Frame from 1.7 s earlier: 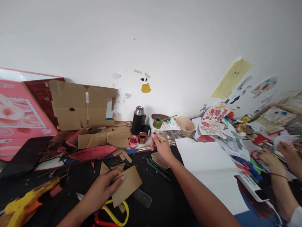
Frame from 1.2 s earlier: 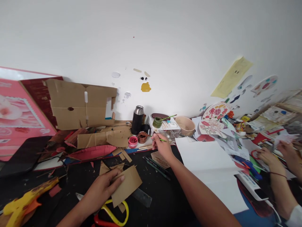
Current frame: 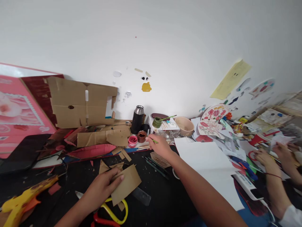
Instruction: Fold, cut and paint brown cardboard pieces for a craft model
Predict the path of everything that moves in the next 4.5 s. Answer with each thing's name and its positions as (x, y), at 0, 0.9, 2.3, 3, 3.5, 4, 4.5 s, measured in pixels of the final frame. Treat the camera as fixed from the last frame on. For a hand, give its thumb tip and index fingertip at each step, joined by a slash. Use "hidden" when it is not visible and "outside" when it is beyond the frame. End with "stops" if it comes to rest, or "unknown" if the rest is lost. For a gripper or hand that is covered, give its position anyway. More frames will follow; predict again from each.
green-handled paintbrush: (152, 139) (155, 134) (154, 137) (156, 136) (154, 156) (142, 164) (143, 162)
smooth brown cardboard rectangle: (125, 184) (125, 184) (125, 184) (125, 183) (121, 172) stops
left hand: (125, 175)/(120, 183) (124, 176)/(119, 184) (124, 175)/(118, 184) (124, 175)/(121, 181) (118, 168)/(117, 171) (117, 168)/(119, 168) (117, 168)/(119, 168)
right hand: (147, 138)/(148, 145) (151, 129)/(148, 136) (150, 135)/(149, 140) (151, 134)/(150, 140) (157, 146)/(152, 156) (142, 156)/(139, 166) (143, 156)/(141, 166)

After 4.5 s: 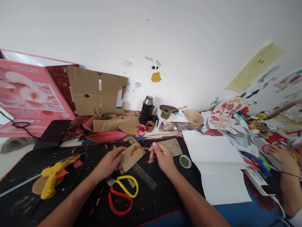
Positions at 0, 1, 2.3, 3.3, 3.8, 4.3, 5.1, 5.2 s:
green-handled paintbrush: (152, 149) (157, 155) (158, 156) (160, 150) (154, 145) (157, 148) (155, 145) (157, 147)
right hand: (152, 143)/(150, 153) (157, 147)/(152, 157) (160, 148)/(156, 158) (163, 142)/(159, 152) (155, 137)/(153, 147) (159, 139)/(156, 149) (156, 138)/(154, 148) (158, 140)/(156, 150)

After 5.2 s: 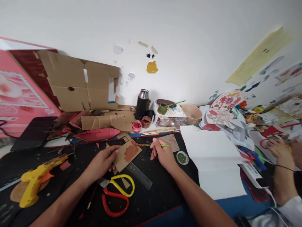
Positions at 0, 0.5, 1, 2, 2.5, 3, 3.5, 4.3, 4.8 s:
green-handled paintbrush: (152, 145) (157, 151) (151, 149) (148, 154) (148, 154) (147, 153) (148, 151) (148, 151) (157, 161)
right hand: (154, 138)/(151, 148) (158, 143)/(155, 153) (150, 141)/(148, 151) (143, 149)/(141, 158) (143, 149)/(140, 158) (142, 147)/(140, 156) (145, 144)/(142, 153) (144, 145)/(142, 153) (155, 157)/(153, 167)

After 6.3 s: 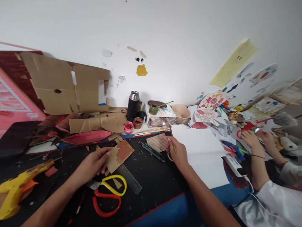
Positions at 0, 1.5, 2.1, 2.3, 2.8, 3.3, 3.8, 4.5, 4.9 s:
green-handled paintbrush: (172, 143) (181, 167) (182, 168) (182, 171) (177, 168) (171, 158) (177, 160) (176, 163) (174, 163)
smooth brown cardboard rectangle: (119, 156) (118, 151) (118, 151) (118, 151) (119, 151) (148, 183) (143, 171) (130, 157) (130, 159)
ridged corrugated cardboard piece: (158, 143) (161, 130) (141, 169) (142, 167) (141, 151) stops
left hand: (114, 152)/(116, 149) (158, 132)/(157, 131) (139, 160)/(137, 160) (139, 159)/(140, 153) (117, 160)/(114, 142) (137, 200)/(143, 161) (136, 186)/(139, 158) (126, 165)/(130, 145) (125, 168)/(127, 149)
right hand: (169, 139)/(164, 138) (188, 164)/(178, 173) (189, 164)/(181, 175) (189, 165)/(181, 176) (185, 161)/(178, 173) (175, 155)/(166, 163) (181, 156)/(172, 164) (179, 158)/(170, 166) (176, 158)/(167, 166)

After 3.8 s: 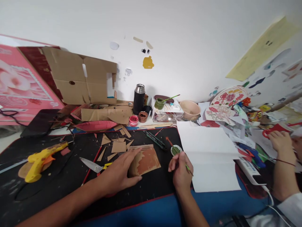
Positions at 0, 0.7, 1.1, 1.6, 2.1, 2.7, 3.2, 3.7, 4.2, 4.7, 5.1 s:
green-handled paintbrush: (179, 155) (177, 158) (175, 158) (162, 154) (160, 157) (159, 155) (154, 145) (155, 148) (153, 145) (151, 145) (158, 159)
smooth brown cardboard rectangle: (143, 162) (132, 148) (131, 149) (127, 147) stops
left hand: (136, 175)/(141, 149) (128, 155)/(132, 136) (126, 157)/(129, 139) (124, 157)/(129, 144) (123, 156)/(126, 146) stops
right hand: (183, 151)/(174, 159) (181, 153)/(171, 161) (178, 154)/(168, 161) (165, 147)/(151, 152) (160, 147)/(151, 159) (158, 145)/(150, 157) (154, 137)/(146, 148) (157, 139)/(149, 152) (154, 136)/(146, 147) (152, 138)/(145, 149) (158, 150)/(152, 164)

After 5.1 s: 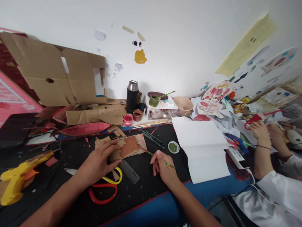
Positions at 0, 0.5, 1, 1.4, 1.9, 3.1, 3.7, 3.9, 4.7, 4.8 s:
green-handled paintbrush: (158, 158) (155, 161) (151, 157) (155, 164) (159, 162) (148, 150) (149, 152) (149, 151) (149, 165) (147, 166)
right hand: (157, 150)/(151, 163) (156, 154)/(149, 167) (150, 150)/(144, 163) (155, 158)/(149, 172) (161, 154)/(153, 167) (147, 142)/(141, 154) (147, 144)/(142, 157) (148, 144)/(144, 157) (151, 157)/(145, 174) (148, 159)/(143, 175)

